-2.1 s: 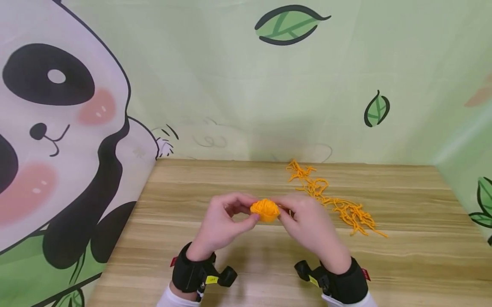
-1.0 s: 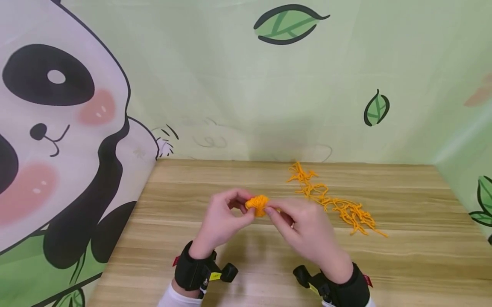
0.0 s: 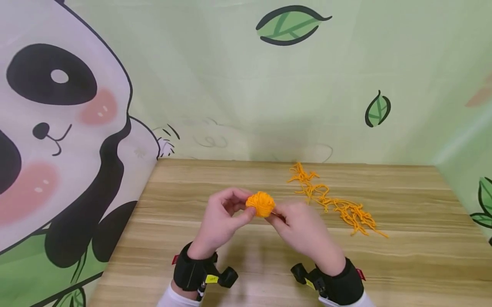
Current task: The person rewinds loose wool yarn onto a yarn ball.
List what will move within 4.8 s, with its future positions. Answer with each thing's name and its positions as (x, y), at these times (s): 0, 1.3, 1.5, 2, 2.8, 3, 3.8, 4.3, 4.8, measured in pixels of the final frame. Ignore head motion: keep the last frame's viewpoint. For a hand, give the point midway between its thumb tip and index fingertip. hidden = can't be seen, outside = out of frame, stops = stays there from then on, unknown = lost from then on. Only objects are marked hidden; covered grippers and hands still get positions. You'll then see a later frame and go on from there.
orange yarn ball: (261, 204) (264, 220) (266, 224) (256, 204) (253, 198) (257, 206) (263, 219) (255, 198) (246, 190)
loose orange yarn: (341, 205) (342, 207) (342, 207) (343, 208) (350, 216) (352, 216) (351, 217) (351, 217) (346, 224)
left hand: (252, 201) (257, 215) (257, 219) (248, 199) (246, 195) (251, 202) (253, 215) (247, 195) (240, 189)
right hand: (261, 213) (267, 200) (264, 203) (258, 214) (259, 212) (263, 205) (263, 201) (256, 215) (252, 225)

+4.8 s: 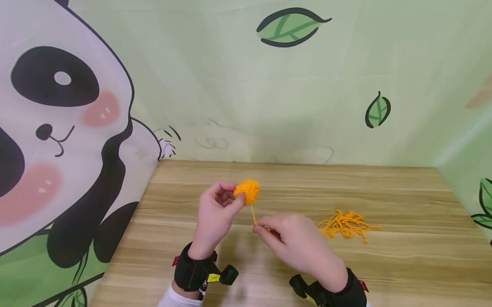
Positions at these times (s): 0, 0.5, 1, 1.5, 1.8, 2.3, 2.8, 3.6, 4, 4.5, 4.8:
orange yarn ball: (247, 191) (258, 207) (264, 223) (258, 203) (250, 192) (252, 201) (262, 221) (242, 190) (240, 186) (262, 222) (262, 229)
left hand: (240, 190) (251, 204) (254, 218) (250, 200) (243, 190) (246, 198) (253, 217) (236, 189) (235, 186) (254, 217) (253, 224)
right hand: (253, 226) (265, 205) (266, 203) (261, 210) (254, 219) (261, 212) (266, 203) (256, 222) (254, 229) (273, 204) (273, 200)

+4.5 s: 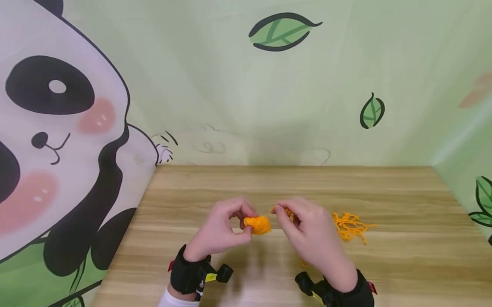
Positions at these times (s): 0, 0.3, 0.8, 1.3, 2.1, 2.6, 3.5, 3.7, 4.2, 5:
orange yarn ball: (258, 224) (259, 232) (247, 204) (236, 190) (260, 230) (251, 202) (264, 220) (264, 222) (266, 218) (242, 192)
left hand: (250, 220) (249, 227) (238, 200) (231, 192) (250, 226) (241, 202) (254, 218) (254, 220) (263, 215) (238, 189)
right hand: (268, 206) (269, 203) (253, 217) (244, 233) (264, 202) (251, 219) (263, 204) (263, 202) (265, 199) (249, 224)

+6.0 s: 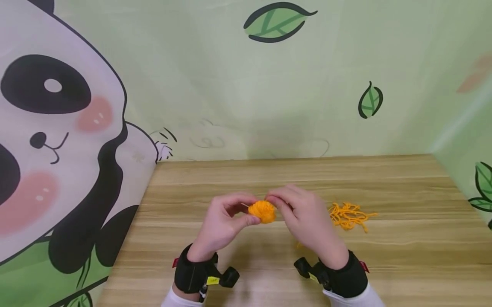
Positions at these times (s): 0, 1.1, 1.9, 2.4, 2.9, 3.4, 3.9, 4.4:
orange yarn ball: (262, 211) (247, 188) (265, 211) (248, 190) (253, 202) (258, 216) (245, 190) (236, 185)
loose orange yarn: (348, 216) (345, 217) (349, 216) (344, 217) (348, 216) (347, 216) (343, 218) (339, 220)
left hand: (257, 206) (243, 188) (256, 207) (241, 189) (247, 200) (252, 212) (238, 190) (233, 185)
right hand: (263, 196) (256, 214) (264, 196) (252, 219) (262, 203) (261, 200) (254, 217) (258, 219)

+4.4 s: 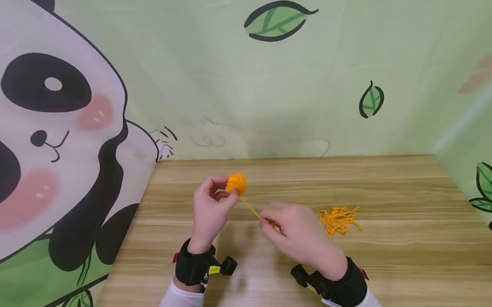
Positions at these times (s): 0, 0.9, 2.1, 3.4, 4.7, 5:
orange yarn ball: (236, 184) (258, 216) (245, 189) (247, 195) (261, 216) (261, 215)
left hand: (232, 185) (252, 212) (240, 189) (239, 193) (253, 211) (250, 210)
right hand: (258, 219) (267, 195) (253, 228) (255, 216) (265, 198) (261, 205)

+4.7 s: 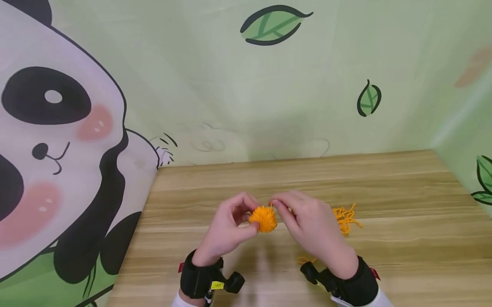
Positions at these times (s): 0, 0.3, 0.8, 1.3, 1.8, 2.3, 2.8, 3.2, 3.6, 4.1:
orange yarn ball: (264, 218) (264, 217) (251, 197) (247, 193) (237, 188) (255, 198) (259, 198) (271, 219) (261, 205) (241, 187)
left hand: (256, 214) (252, 213) (243, 194) (239, 193) (232, 189) (245, 195) (252, 199) (263, 217) (251, 203) (234, 188)
right hand: (267, 201) (263, 207) (255, 220) (263, 219) (276, 235) (252, 208) (256, 213) (267, 200) (264, 201) (256, 227)

